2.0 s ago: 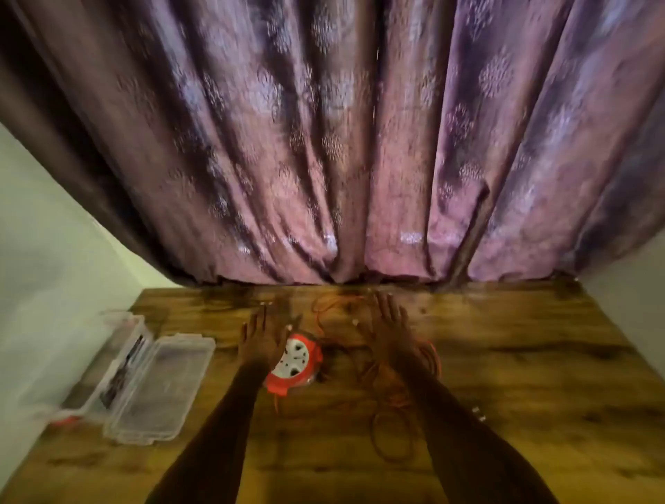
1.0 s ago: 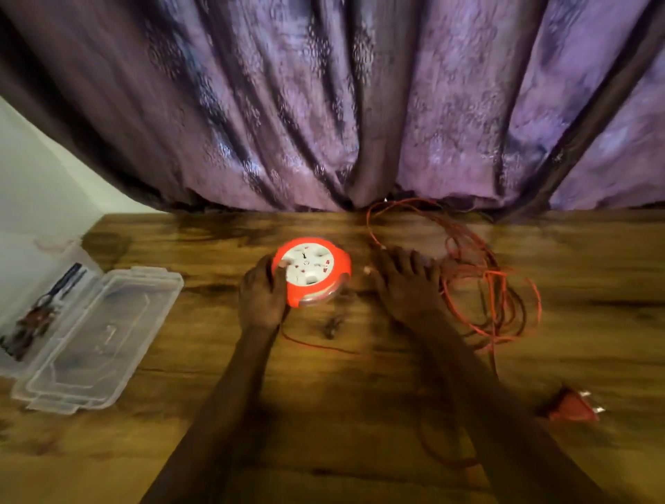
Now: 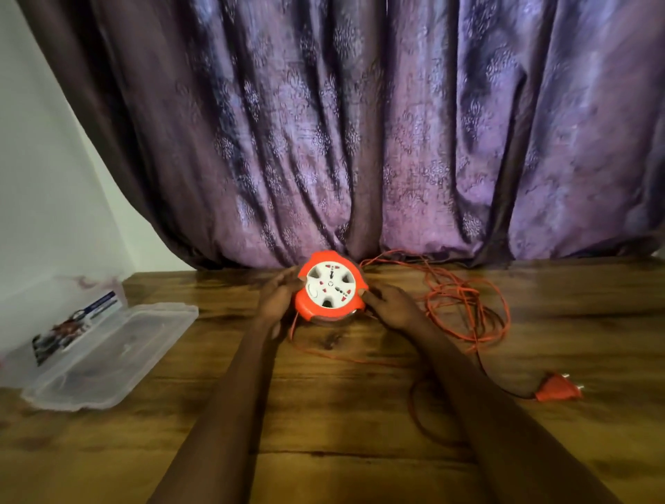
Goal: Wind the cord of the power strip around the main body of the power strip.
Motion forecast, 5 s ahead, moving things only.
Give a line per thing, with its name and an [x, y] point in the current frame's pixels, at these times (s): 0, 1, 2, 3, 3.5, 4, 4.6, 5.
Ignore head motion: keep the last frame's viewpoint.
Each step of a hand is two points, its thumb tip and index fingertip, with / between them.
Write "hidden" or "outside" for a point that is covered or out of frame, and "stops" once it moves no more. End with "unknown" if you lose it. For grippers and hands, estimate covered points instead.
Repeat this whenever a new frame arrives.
round orange and white power strip reel with cord: [330, 285] [344, 269] [237, 258] [316, 268] [404, 249] [391, 257] [378, 272] [389, 264]
left hand: [308, 286]/[307, 275] [319, 276]/[320, 279] [218, 273]/[223, 270] [282, 269]/[289, 268] [363, 273]/[370, 290] [362, 274]/[363, 269] [354, 276]/[354, 272] [366, 278]/[359, 266]
right hand: [361, 293]/[362, 293] [410, 277]/[416, 258] [313, 317]/[328, 288] [362, 252]/[356, 249] [426, 250]/[428, 246] [411, 258]/[416, 244] [387, 293]/[371, 265] [393, 251]/[391, 272]

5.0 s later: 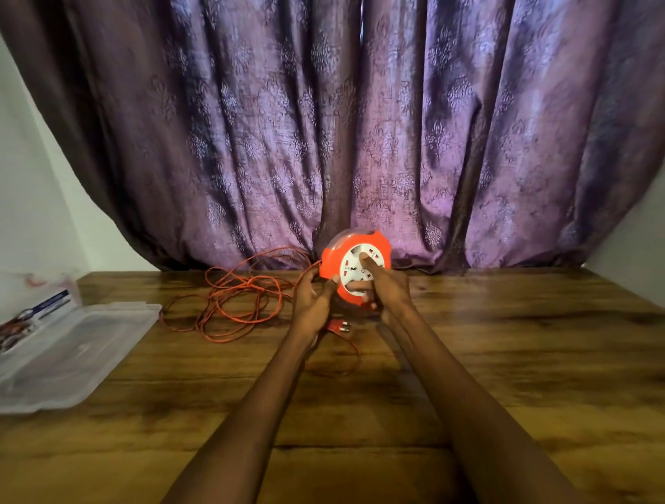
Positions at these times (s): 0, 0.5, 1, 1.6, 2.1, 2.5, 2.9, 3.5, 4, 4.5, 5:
round orange and white power strip reel with cord: [357, 267] [335, 277] [351, 257] [331, 272] [343, 260] [352, 253] [365, 247] [357, 245] [341, 255] [318, 260] [330, 265]
left hand: [336, 280]/[329, 269] [312, 270]/[313, 270] [333, 273]/[324, 262] [307, 267]/[311, 268] [322, 271]/[324, 267] [304, 277]/[295, 266] [293, 263]/[300, 270] [326, 268]/[319, 260] [320, 273]/[316, 267] [290, 265]/[296, 268] [306, 269]/[309, 270]
right hand: [361, 255]/[359, 275] [353, 300]/[328, 284] [345, 240]/[352, 266] [350, 285]/[327, 283] [333, 276]/[342, 246] [345, 269]/[356, 237] [358, 260]/[370, 231] [349, 258]/[362, 229] [331, 261]/[356, 243] [345, 265]/[340, 258] [348, 282]/[325, 261]

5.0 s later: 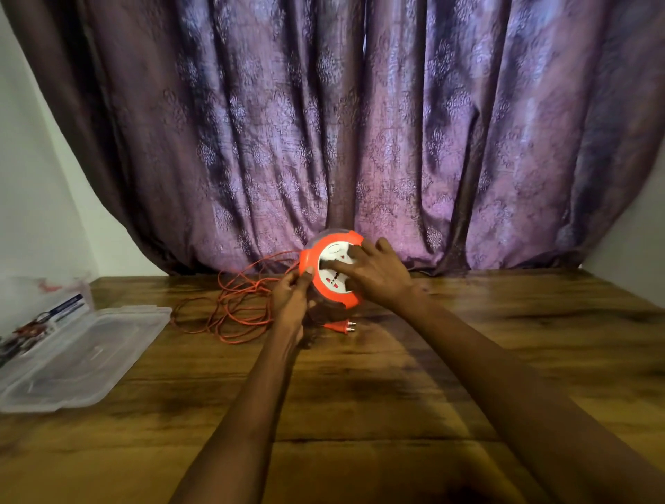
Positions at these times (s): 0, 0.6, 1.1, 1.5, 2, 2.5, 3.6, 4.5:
round orange and white power strip reel with cord: [336, 267] [334, 262] [337, 279] [347, 262] [330, 275] [347, 262] [337, 279] [328, 280]
right hand: [353, 283]/[331, 263] [345, 256]/[355, 269] [355, 285]/[332, 281] [341, 246]/[348, 270] [356, 285]/[329, 281] [342, 277]/[350, 243] [353, 288]/[329, 272] [349, 284]/[326, 289]

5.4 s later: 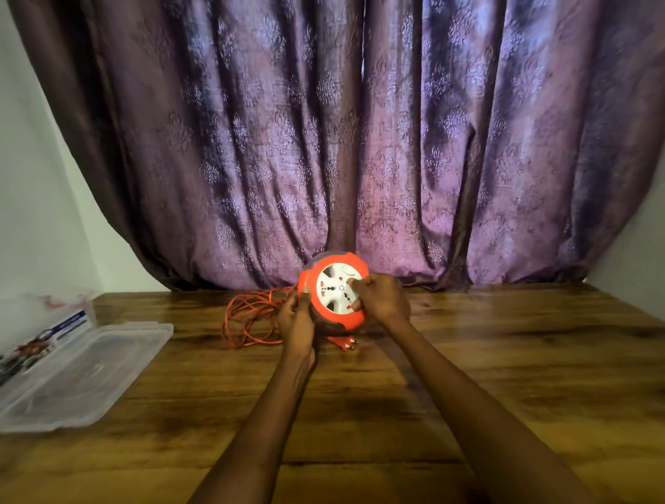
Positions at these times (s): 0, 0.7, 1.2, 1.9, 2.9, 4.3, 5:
round orange and white power strip reel with cord: [337, 290] [347, 303] [348, 296] [367, 272] [406, 251] [330, 285] [337, 276]
left hand: [309, 291]/[314, 287] [322, 294]/[326, 299] [323, 294]/[328, 289] [291, 294]/[293, 291] [240, 326]/[244, 320] [311, 293]/[309, 286] [323, 292]/[319, 291]
right hand: [349, 282]/[357, 295] [356, 318]/[338, 289] [351, 284]/[353, 304] [385, 270]/[385, 270] [422, 251]/[426, 254] [343, 302]/[321, 296] [336, 258]/[338, 282]

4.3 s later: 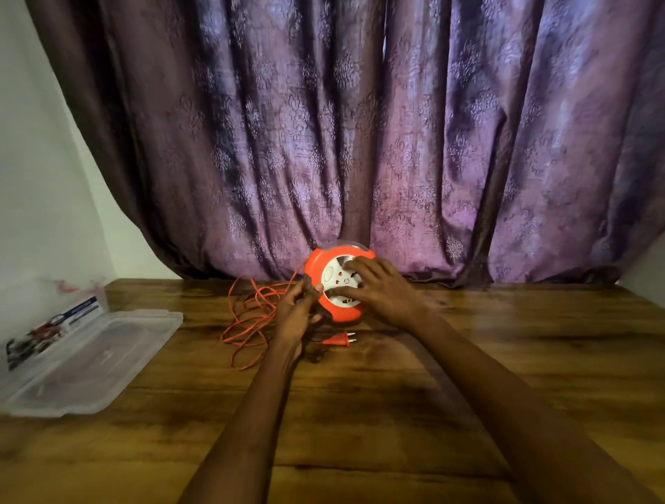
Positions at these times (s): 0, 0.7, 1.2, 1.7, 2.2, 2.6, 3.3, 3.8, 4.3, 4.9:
round orange and white power strip reel with cord: [342, 280] [350, 270] [345, 269] [372, 274] [372, 259] [349, 266] [345, 285] [350, 268] [327, 277] [353, 272]
left hand: [323, 287]/[320, 279] [335, 286]/[331, 285] [320, 281]/[320, 279] [288, 277]/[296, 273] [267, 275]/[295, 283] [321, 278]/[323, 278] [322, 281]/[325, 284] [325, 282]/[322, 278] [298, 278]/[301, 279] [329, 282]/[329, 279]
right hand: [355, 297]/[333, 291] [350, 251]/[350, 276] [364, 268]/[367, 263] [390, 270]/[403, 264] [392, 260]/[396, 257] [373, 260]/[372, 261] [363, 292]/[338, 287] [348, 254]/[348, 276] [359, 287]/[340, 281] [341, 259]/[362, 268]

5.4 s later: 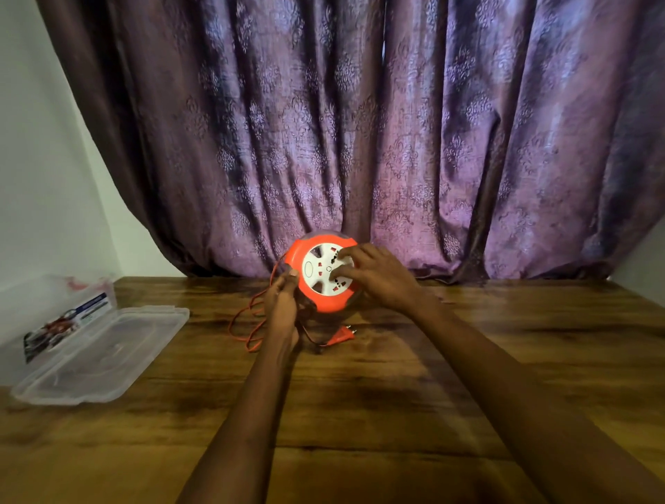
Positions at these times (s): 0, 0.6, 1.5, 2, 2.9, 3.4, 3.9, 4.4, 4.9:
round orange and white power strip reel with cord: [324, 270] [347, 270] [339, 282] [356, 284] [328, 264] [350, 288] [358, 277] [358, 273] [371, 261]
left hand: [299, 273]/[304, 272] [325, 273]/[329, 269] [315, 270]/[320, 273] [333, 276]/[337, 284] [302, 272]/[305, 269] [322, 278]/[325, 282] [333, 278]/[337, 279] [335, 278]/[340, 278] [269, 285]/[276, 286]
right hand: [354, 292]/[337, 276] [342, 286]/[345, 252] [363, 282]/[335, 280] [366, 302]/[343, 273] [353, 261]/[353, 257] [366, 286]/[336, 295] [349, 293]/[356, 257] [350, 258]/[362, 283] [358, 255]/[386, 253]

